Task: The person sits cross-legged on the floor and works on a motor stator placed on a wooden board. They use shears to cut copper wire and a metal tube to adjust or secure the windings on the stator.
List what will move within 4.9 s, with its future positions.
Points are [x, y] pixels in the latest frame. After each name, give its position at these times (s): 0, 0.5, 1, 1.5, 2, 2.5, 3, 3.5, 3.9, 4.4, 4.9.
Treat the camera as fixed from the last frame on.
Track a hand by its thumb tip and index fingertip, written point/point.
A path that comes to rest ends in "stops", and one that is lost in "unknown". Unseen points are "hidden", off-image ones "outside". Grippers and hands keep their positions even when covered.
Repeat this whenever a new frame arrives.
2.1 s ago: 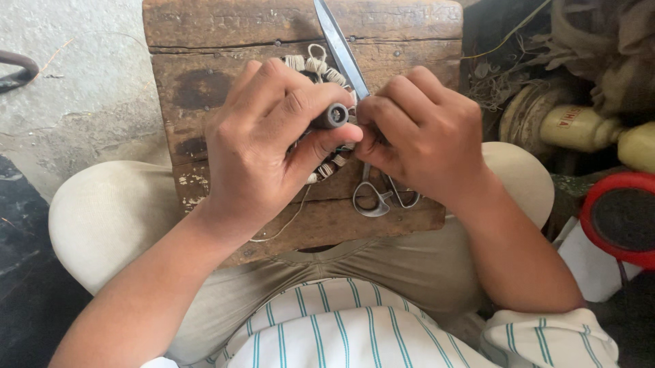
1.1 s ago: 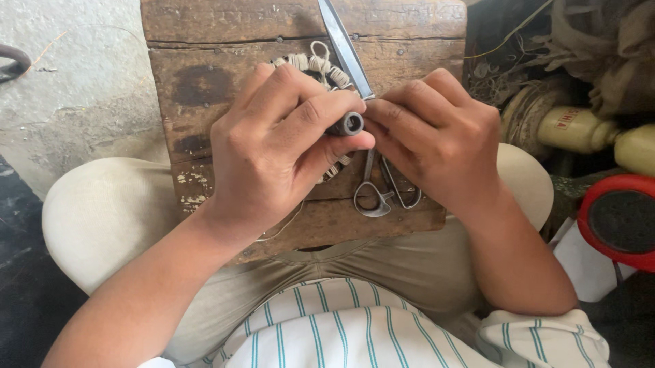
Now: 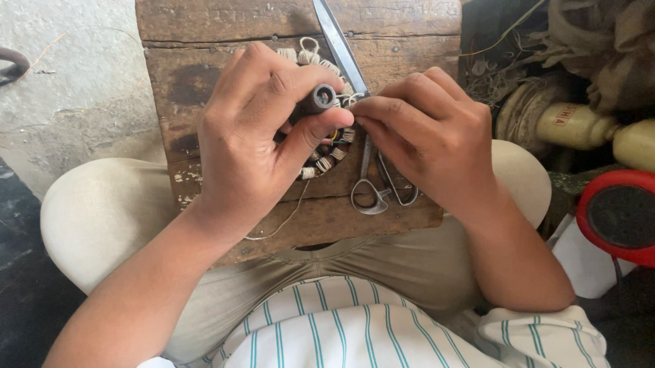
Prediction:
left hand: [356, 118]/[334, 87] [358, 122]/[335, 89] [351, 111]/[330, 84] [347, 106]/[326, 81] [343, 105]/[323, 79] [348, 114]/[328, 86] [347, 113]/[327, 86] [327, 100]/[306, 81] [343, 109]/[317, 84] stops
right hand: [359, 117]/[362, 104] [357, 126]/[362, 102] [367, 113]/[368, 109] [364, 124]/[366, 113] [366, 113]/[366, 103] [360, 106]/[369, 98] [359, 108]/[364, 97] [356, 114]/[368, 107] [361, 116]/[372, 108] [371, 120]/[379, 106] [379, 135]/[385, 130]

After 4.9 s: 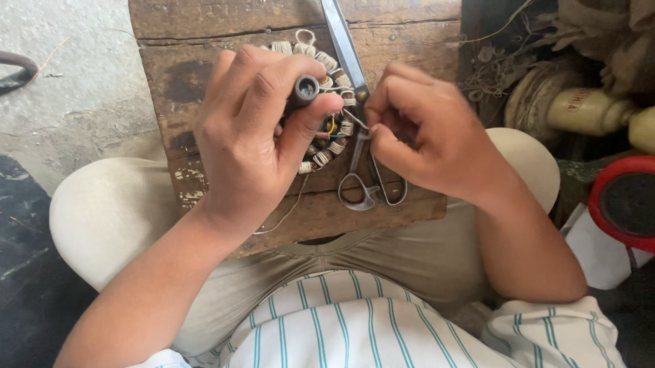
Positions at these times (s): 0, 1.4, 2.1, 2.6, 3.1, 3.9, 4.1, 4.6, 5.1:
white binding string: [298, 200] [296, 203] [298, 202] [295, 202] [296, 201] [296, 202] [335, 110] [344, 110] [355, 123]
left hand: [337, 102]/[312, 75] [364, 119]/[339, 90] [342, 100]/[318, 92] [339, 114]/[337, 93] [322, 97]/[313, 91] [313, 105]/[315, 95] [316, 116]/[333, 77] [313, 129]/[339, 82] [315, 115]/[330, 85]
right hand: [378, 126]/[384, 121] [372, 117]/[377, 95] [365, 121]/[374, 99] [358, 133]/[364, 118] [360, 107]/[360, 99] [366, 109]/[366, 103] [365, 110]/[369, 103] [361, 126]/[366, 110] [373, 146]/[382, 145]

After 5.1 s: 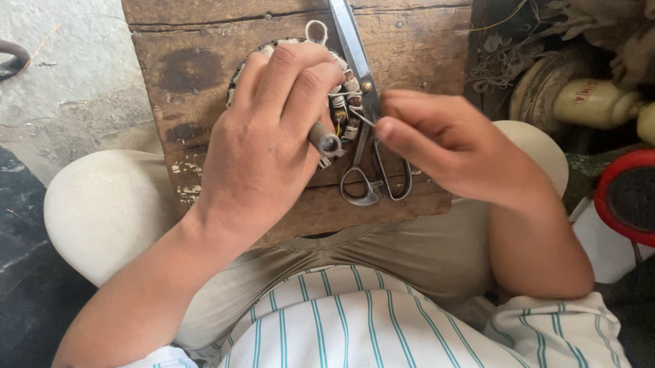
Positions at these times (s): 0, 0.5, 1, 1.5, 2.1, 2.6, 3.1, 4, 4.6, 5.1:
white binding string: [358, 114] [344, 85] [345, 76] [347, 98] [348, 96] [363, 117] [365, 66] [366, 72] [354, 98] [345, 77]
left hand: [317, 106]/[334, 75] [322, 96]/[326, 77] [315, 111]/[336, 80] [319, 116]/[340, 82] [318, 107]/[333, 89] [315, 108]/[334, 83] [315, 105]/[333, 86] [321, 110]/[340, 83] [313, 114]/[342, 85] [317, 108]/[338, 88]
right hand: [378, 140]/[386, 138] [366, 107]/[375, 94] [390, 91]/[402, 83] [365, 114]/[376, 103] [362, 121]/[369, 96] [385, 131]/[387, 143] [386, 97]/[393, 78] [362, 114]/[370, 92] [479, 95]/[496, 82] [367, 103]/[375, 88]

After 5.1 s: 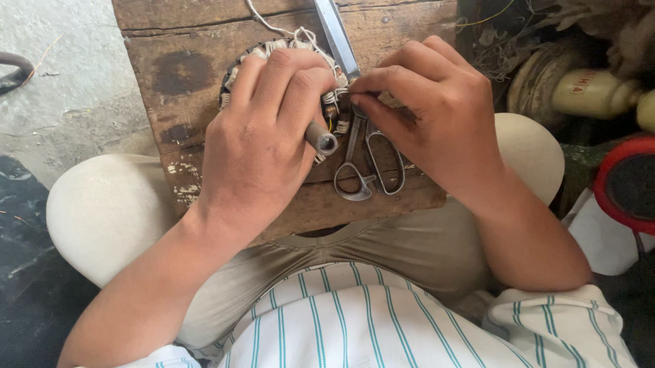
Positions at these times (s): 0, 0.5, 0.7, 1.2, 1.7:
white binding string: [334, 74] [343, 87] [333, 81] [368, 92] [392, 65]
left hand: [307, 106]/[325, 84] [307, 104]/[323, 82] [312, 95]/[315, 70] [333, 103]/[327, 62] [336, 97]/[329, 96]
right hand: [356, 99]/[363, 83] [368, 91]/[379, 70] [353, 99]/[362, 77] [432, 83]/[430, 110] [645, 59]/[545, 87]

